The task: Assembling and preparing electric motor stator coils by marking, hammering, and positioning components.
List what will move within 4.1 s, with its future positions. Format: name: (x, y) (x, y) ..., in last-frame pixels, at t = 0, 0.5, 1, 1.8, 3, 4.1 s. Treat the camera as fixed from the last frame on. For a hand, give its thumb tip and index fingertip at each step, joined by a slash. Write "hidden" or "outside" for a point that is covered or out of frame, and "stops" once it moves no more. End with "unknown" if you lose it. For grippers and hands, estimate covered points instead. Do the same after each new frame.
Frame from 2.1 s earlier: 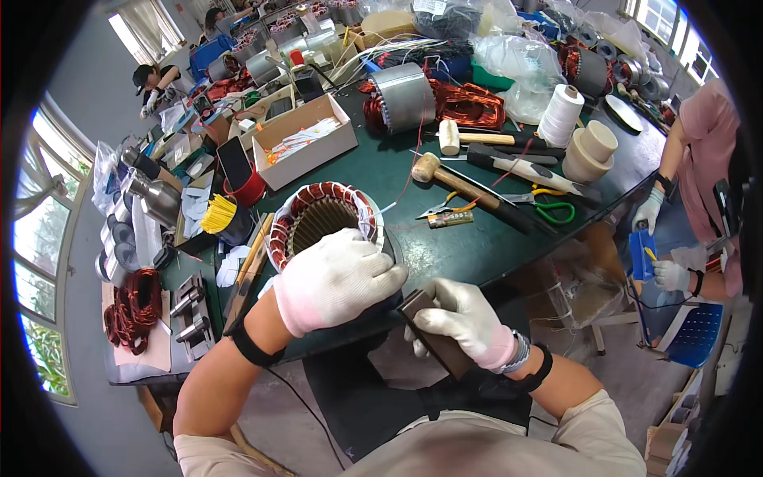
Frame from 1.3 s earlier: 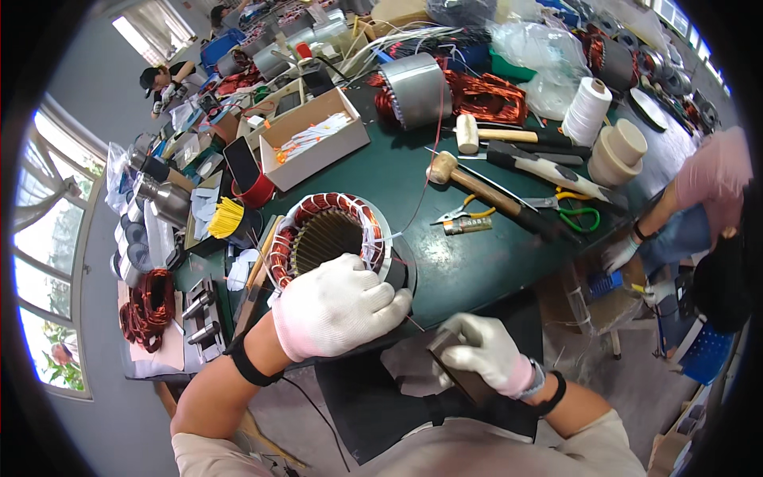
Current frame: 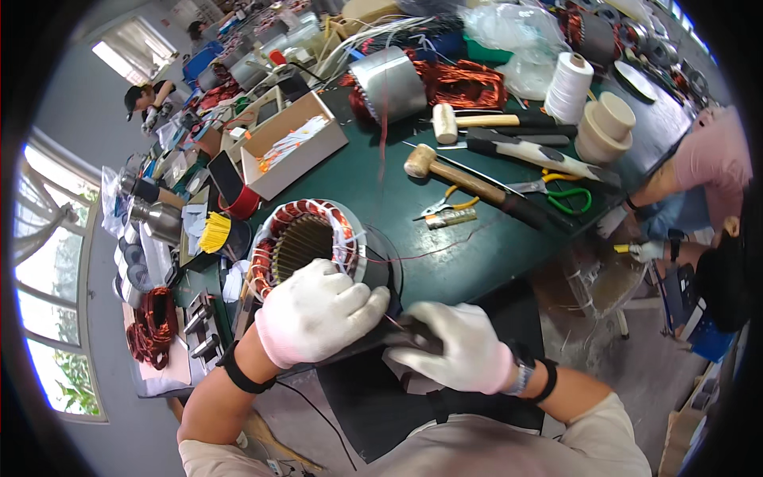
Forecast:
dark brown wire scraping tool: (420, 339) (438, 338) (434, 350) (408, 325) (394, 321) (448, 366)
left hand: (358, 318)/(382, 294) (358, 317)/(383, 293) (373, 317)/(391, 290) (360, 311)/(381, 285) (348, 308)/(373, 288) (347, 307)/(374, 293)
right hand: (396, 352)/(408, 323) (418, 348)/(431, 327) (418, 322)/(409, 326) (392, 330)/(414, 318) (386, 325)/(405, 318) (426, 355)/(421, 345)

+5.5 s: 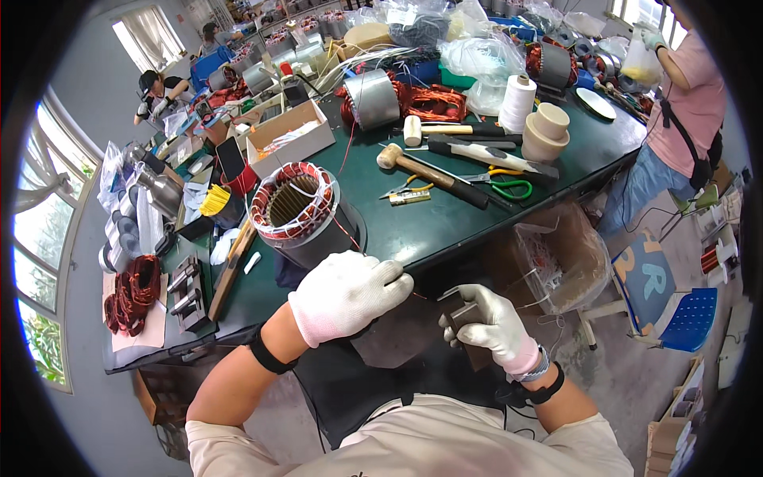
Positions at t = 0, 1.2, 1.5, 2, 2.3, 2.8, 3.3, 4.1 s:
dark brown wire scraping tool: (467, 329) (416, 325) (425, 349) (428, 340) (430, 339) (419, 334) (417, 333) (444, 366)
left hand: (385, 297)/(400, 282) (376, 318)/(388, 302) (372, 321)/(386, 307) stops
right hand: (457, 322)/(445, 297) (398, 335)/(410, 317) (401, 331)/(397, 332) (417, 339)/(413, 336) (413, 347)/(430, 332) (409, 338)/(426, 330) (404, 339)/(421, 324) (423, 337)/(417, 347)

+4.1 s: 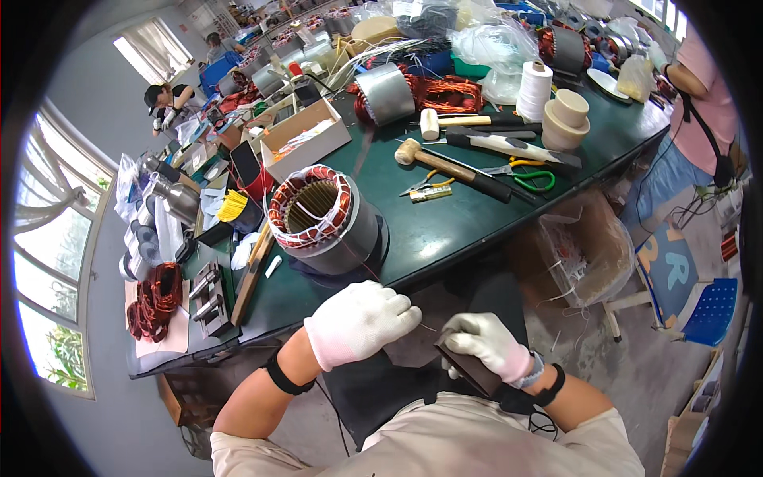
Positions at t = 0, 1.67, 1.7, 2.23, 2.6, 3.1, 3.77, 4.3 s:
dark brown wire scraping tool: (469, 366) (460, 336) (451, 334) (467, 336) (462, 342) (456, 336) (466, 333) (479, 334)
left hand: (396, 328)/(409, 314) (401, 331)/(415, 312) (399, 330)/(412, 311) (397, 328)/(414, 310) (290, 258)/(309, 258) (194, 177)/(206, 169) (336, 245)/(338, 227) (395, 311)/(414, 283)
right hand: (447, 337)/(441, 346) (435, 345)/(444, 330) (430, 343)/(443, 324) (448, 345)/(463, 329) (444, 362)/(458, 326) (438, 358)/(449, 319) (451, 355)/(460, 316) (467, 345)/(462, 304)

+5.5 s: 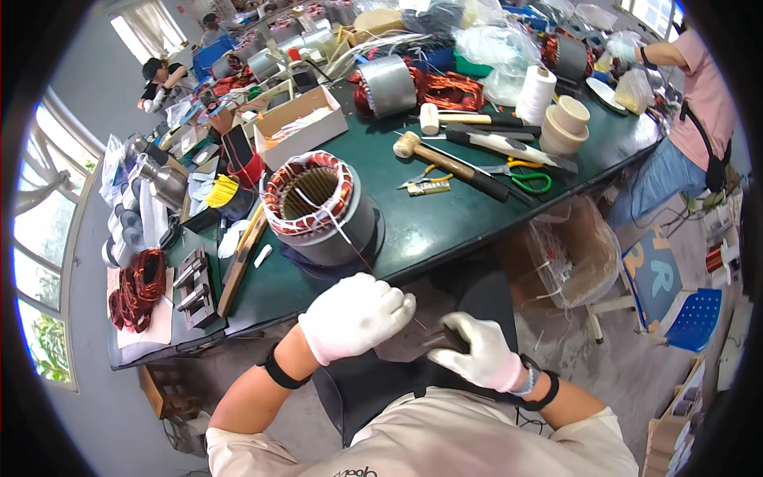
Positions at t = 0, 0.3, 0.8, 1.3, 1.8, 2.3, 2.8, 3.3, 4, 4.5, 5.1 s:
dark brown wire scraping tool: (451, 342) (451, 344) (441, 356) (427, 331) (459, 364) (429, 341) (445, 333) (433, 327) (464, 368) (452, 345) (445, 338)
left hand: (391, 319)/(409, 299) (391, 321)/(407, 300) (388, 321)/(405, 301) (389, 318)/(404, 300) (388, 318)/(404, 298) (388, 320)/(405, 300) (390, 316)/(405, 298) (387, 318)/(402, 300) (385, 319)/(403, 300) (369, 290)/(376, 290) (231, 218)/(254, 211)
right hand: (431, 351)/(439, 328) (435, 348)/(443, 334) (422, 336)/(413, 337) (417, 332)/(434, 321) (438, 338)/(426, 346) (409, 334)/(409, 333) (445, 338)/(449, 318) (421, 334)/(435, 318) (449, 336)/(432, 350) (439, 343)/(434, 326) (429, 354)/(433, 326)

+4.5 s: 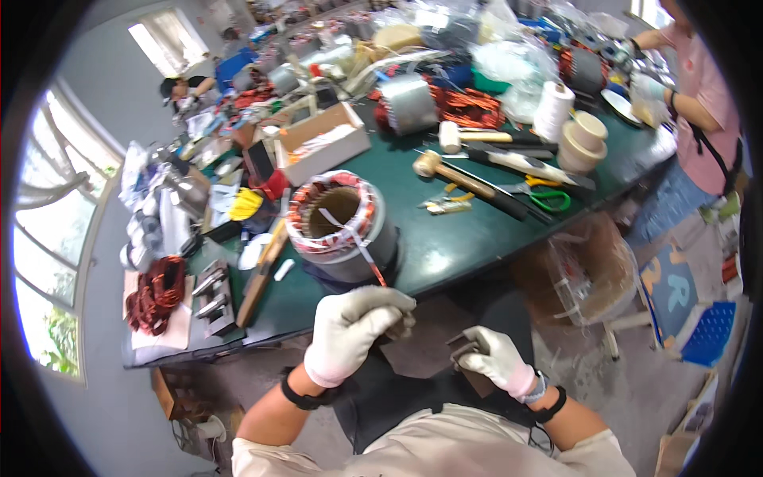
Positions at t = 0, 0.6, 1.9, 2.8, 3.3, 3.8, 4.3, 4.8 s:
wooden mallet with black grip: (467, 182) (467, 182) (467, 182) (467, 182) (463, 180) (460, 179) (374, 163) (387, 148)
left hand: (397, 308)/(402, 307) (263, 231)/(286, 225) (315, 297)/(313, 288) (320, 290)/(315, 276) (337, 260)/(321, 236) (324, 262)/(309, 236) (327, 260)/(315, 231) (334, 293)/(309, 261)
right hand: (460, 360)/(455, 344) (449, 371)/(454, 343) (625, 163)/(633, 153) (506, 215)/(506, 197) (507, 216)/(507, 199) (497, 203)/(496, 190) (429, 188)/(427, 177) (454, 180)/(443, 168)

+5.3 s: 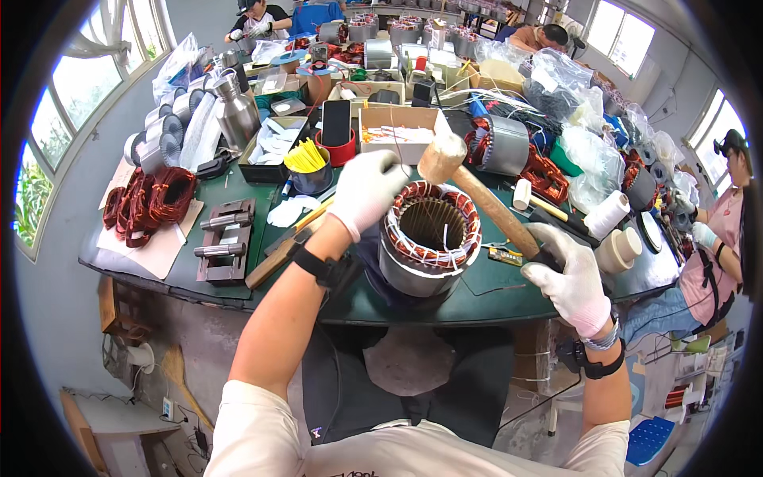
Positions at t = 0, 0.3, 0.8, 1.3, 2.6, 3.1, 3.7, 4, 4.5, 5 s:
wooden mallet with black grip: (491, 205) (452, 207) (476, 200) (515, 237) (527, 240) stops
white marker with blue tip: hidden hidden hidden hidden (440, 368) (540, 309) (517, 261) (515, 214) (503, 211) (533, 264)
small blue marker cap: hidden hidden hidden hidden (390, 367) (379, 314) (339, 284) (331, 286) stops
left hand: (405, 171)/(395, 172) (372, 169)/(378, 182) (346, 206)/(349, 208) (305, 256)/(301, 245) (370, 358)/(373, 352) (377, 322)/(371, 314) (341, 290)/(335, 280) (334, 290)/(330, 283) (328, 292)/(325, 291) (334, 297)/(331, 284)
right hand: (528, 264)/(529, 226) (506, 254)/(499, 216) (515, 243)/(511, 215) (532, 272)/(536, 258) (430, 374)/(419, 352) (516, 304)/(511, 307) (484, 266)/(484, 264) (492, 218)/(491, 224) (483, 217)/(484, 218) (507, 268)/(509, 263)

